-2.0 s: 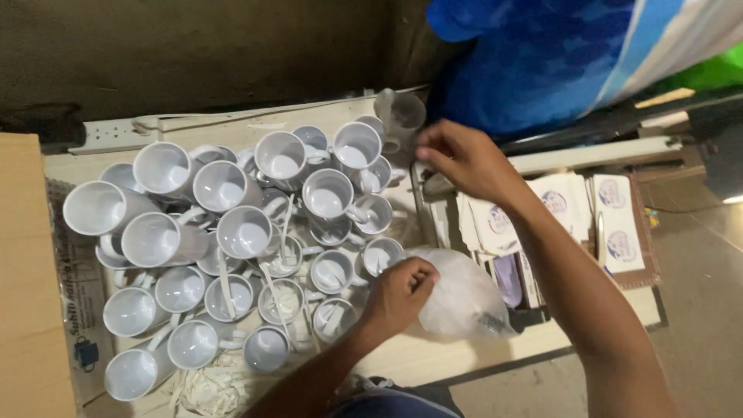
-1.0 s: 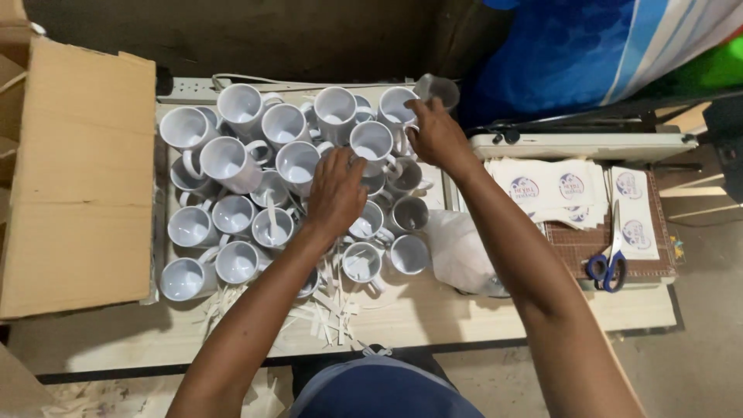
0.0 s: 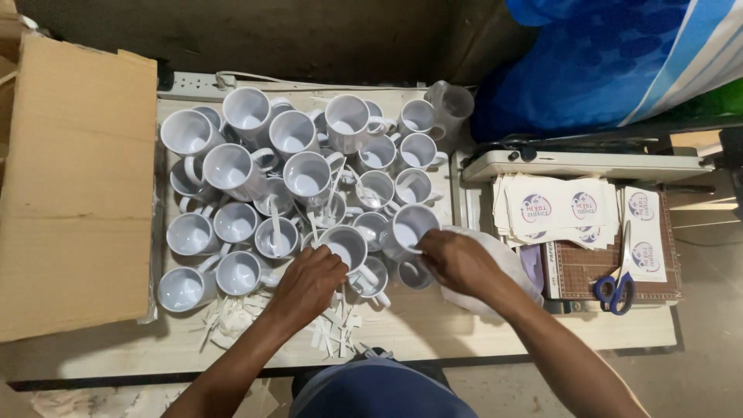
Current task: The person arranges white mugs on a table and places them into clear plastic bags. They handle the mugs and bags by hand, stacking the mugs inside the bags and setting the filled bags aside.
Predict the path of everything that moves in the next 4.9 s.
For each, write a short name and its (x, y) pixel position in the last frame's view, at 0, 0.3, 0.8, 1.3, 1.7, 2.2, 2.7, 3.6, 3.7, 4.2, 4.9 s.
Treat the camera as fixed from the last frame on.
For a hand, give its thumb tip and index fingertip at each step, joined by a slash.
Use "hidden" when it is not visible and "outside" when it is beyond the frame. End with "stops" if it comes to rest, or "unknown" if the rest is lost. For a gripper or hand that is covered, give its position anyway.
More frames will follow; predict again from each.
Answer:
white mug: (412, 229) (404, 250) (404, 252) (404, 242) stops
white mug: (232, 171) (232, 171) (232, 171) (220, 159) (199, 197) (189, 236) (201, 232) stops
white mug: (308, 176) (308, 176) (308, 176) (298, 168) (280, 189) (261, 233) (276, 232) (289, 236) stops
white mug: (293, 134) (293, 134) (293, 134) (293, 134) (293, 134) (293, 134) (293, 134) (288, 130) (290, 133) (265, 171) (261, 173)
white mug: (347, 118) (347, 118) (347, 118) (347, 118) (347, 118) (347, 118) (347, 118) (343, 115) (344, 119) (358, 193) (357, 199)
left hand: (337, 277)/(340, 276) (332, 280)/(328, 283) (341, 288)/(340, 276) (239, 191)/(225, 169) (214, 218)/(212, 221) (205, 250)/(201, 256) (216, 248)/(211, 249) (284, 160)/(278, 136) (290, 159)/(285, 150) (257, 193)/(255, 195) (258, 202)/(256, 193)
right hand: (422, 258)/(422, 259) (412, 275)/(413, 273) (408, 280)/(407, 257) (301, 201)/(297, 180) (280, 218)/(293, 212) (275, 254)/(291, 250) (288, 250)/(301, 250) (347, 144)/(344, 126) (348, 140)/(347, 133) (373, 213)/(371, 209) (379, 225)/(366, 214)

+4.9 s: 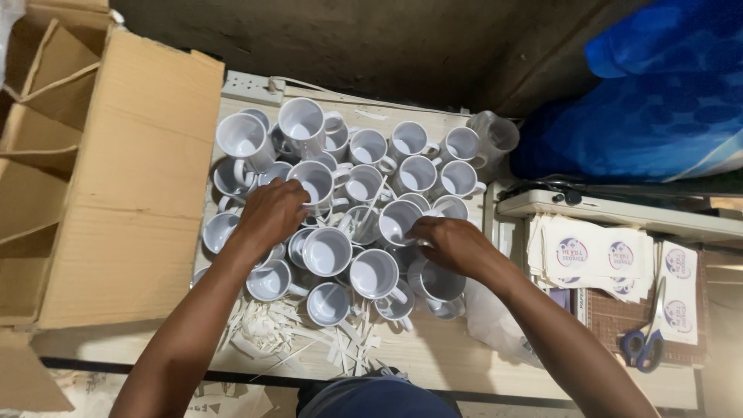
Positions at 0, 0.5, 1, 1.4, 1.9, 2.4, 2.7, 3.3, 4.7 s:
white mug: (461, 145) (461, 145) (461, 145) (461, 145) (461, 145) (461, 145) (461, 145) (461, 145) (491, 117)
clear plastic bag: hidden hidden hidden (573, 327) (578, 337) (553, 291) (560, 311) (498, 227) (423, 161)
bundle of clear plastic bags: (499, 319) (499, 319) (566, 301) (540, 307) (523, 311) stops
left hand: (305, 213)/(304, 204) (374, 228)/(372, 213) (537, 342)/(559, 305) (508, 311)/(528, 296) (604, 368)/(585, 313) (550, 281)/(528, 277) (550, 318)/(543, 265) (475, 246)/(454, 238) (404, 130)/(421, 101)
right hand: (422, 253)/(410, 240) (579, 293)/(574, 295) (542, 311)/(542, 300) (611, 326)/(602, 326) (604, 328)/(605, 321) (594, 300)/(581, 310) (608, 256)/(598, 260) (526, 195)/(527, 211) (493, 117)/(526, 126)

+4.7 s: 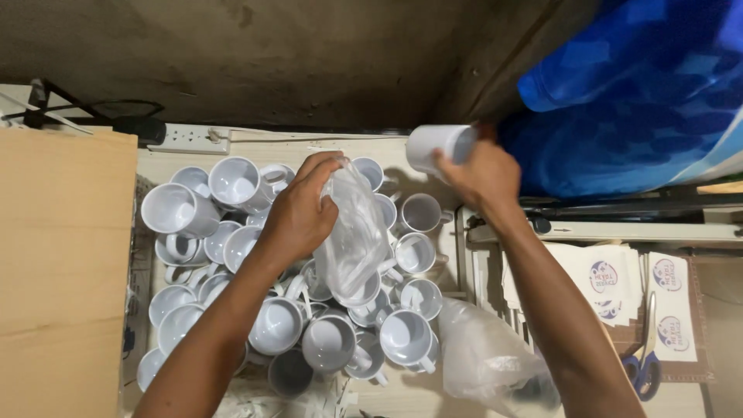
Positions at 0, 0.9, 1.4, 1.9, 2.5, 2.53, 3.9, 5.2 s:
white mug: (439, 149) (419, 198) (444, 205) (442, 204) (439, 203) (440, 203) (430, 195) (440, 196)
clear plastic bag: (352, 232) (416, 194) (427, 191) (421, 187) (425, 142) (418, 142) (419, 180) (442, 228)
left hand: (326, 202)/(341, 166) (418, 275)/(471, 248) (386, 263)/(398, 254) (394, 278)/(397, 265) (399, 270)/(372, 228) (391, 264)/(364, 225) (435, 270)/(443, 248) (424, 295)/(425, 262)
right hand: (436, 156)/(475, 158) (456, 233)/(431, 209) (505, 222)/(446, 182) (489, 233)/(438, 183) (497, 213)/(420, 205) (499, 213)/(421, 206) (474, 218)/(432, 186) (422, 251)/(439, 206)

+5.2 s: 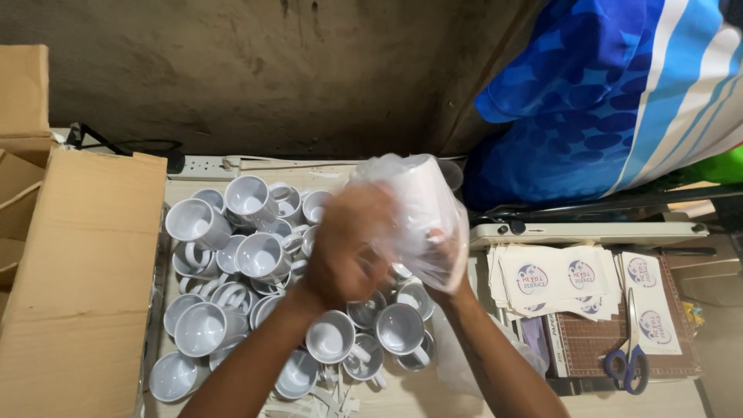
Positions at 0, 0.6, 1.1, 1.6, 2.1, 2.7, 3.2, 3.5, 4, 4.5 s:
white mug: (420, 200) (397, 235) (388, 237) (382, 237) (371, 232) (368, 235) (381, 242) (378, 238) (389, 238) (384, 240)
clear plastic bag: (416, 215) (402, 238) (396, 237) (385, 232) (374, 221) (376, 222) (393, 236) (388, 235) (390, 235) (386, 240)
left hand: (390, 246)/(391, 223) (400, 176)/(400, 176) (369, 218)/(351, 201) (338, 210)/(379, 204) (326, 214)/(365, 201) (335, 215)/(376, 206) (345, 218)/(385, 211) (330, 215)/(377, 205) (348, 211)/(388, 213) (339, 214)/(381, 209)
right hand: (405, 246)/(420, 209) (419, 250)/(432, 196) (425, 229)/(422, 199) (438, 166)/(438, 159) (418, 274)/(411, 261) (497, 178)/(502, 172) (403, 274)/(401, 246) (402, 268)/(391, 252) (398, 268)/(395, 243) (482, 236)/(486, 220)

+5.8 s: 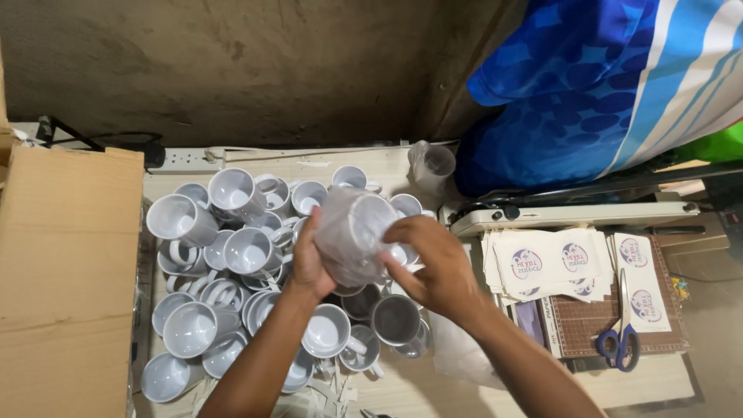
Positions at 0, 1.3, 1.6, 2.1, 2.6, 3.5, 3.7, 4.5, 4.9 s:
white mug: (358, 233) (397, 140) (394, 156) (399, 169) (405, 163) (412, 158) stops
clear plastic bag: (354, 236) (393, 142) (391, 157) (396, 170) (402, 164) (411, 159) stops
clear plastic bag: hidden hidden hidden hidden hidden hidden hidden (524, 343) (551, 334)
bundle of clear plastic bags: (468, 351) (468, 351) (468, 351) (468, 351) (468, 351) (468, 351) (487, 315) (479, 332) (471, 338)
left hand: (312, 209)/(350, 205) (346, 207)/(360, 203) (345, 212)/(355, 208) (346, 211)/(355, 210) (339, 211)/(351, 209) (484, 349)/(483, 334) (487, 359)/(494, 338) (485, 355)/(483, 315) (529, 359)/(519, 322)
right hand: (379, 259)/(388, 242) (391, 135)/(422, 115) (381, 150)/(412, 135) (382, 161)/(410, 147) (386, 170)/(411, 140) (533, 349)/(520, 348) (487, 355)/(494, 329) (552, 338)/(546, 334) (604, 321)/(599, 317)

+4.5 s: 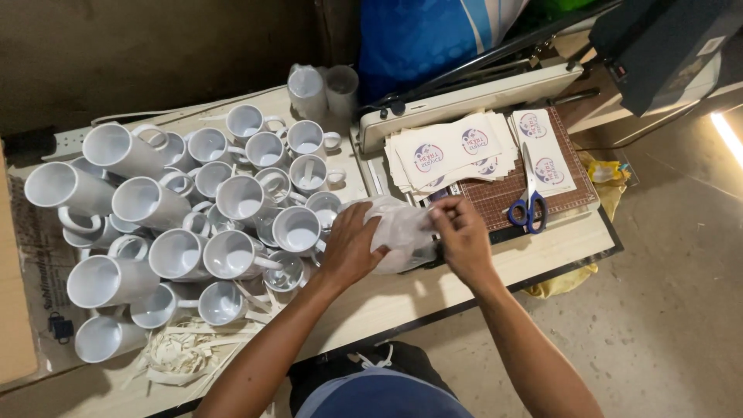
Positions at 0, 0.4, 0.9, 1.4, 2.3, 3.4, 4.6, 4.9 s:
white mug: (244, 122) (244, 122) (244, 122) (244, 122) (244, 122) (212, 105) (239, 76) (242, 72)
clear plastic bag: (409, 226) (403, 197) (321, 196) (251, 149) (185, 154) (193, 147) (234, 96) (244, 99)
bundle of clear plastic bags: (395, 242) (386, 254) stops
left hand: (389, 253)/(380, 217) (381, 223)/(371, 194) (274, 189)/(273, 183) (195, 174)/(200, 126) (132, 177)/(126, 133) (173, 165)/(156, 111) (247, 179)/(265, 153) (228, 198)/(240, 169)
right hand: (430, 214)/(428, 213) (448, 173)/(446, 173) (344, 188)/(358, 165) (303, 165)/(299, 135) (225, 71)/(216, 68) (226, 94)/(238, 71) (274, 82)/(253, 76) (265, 77)/(254, 63)

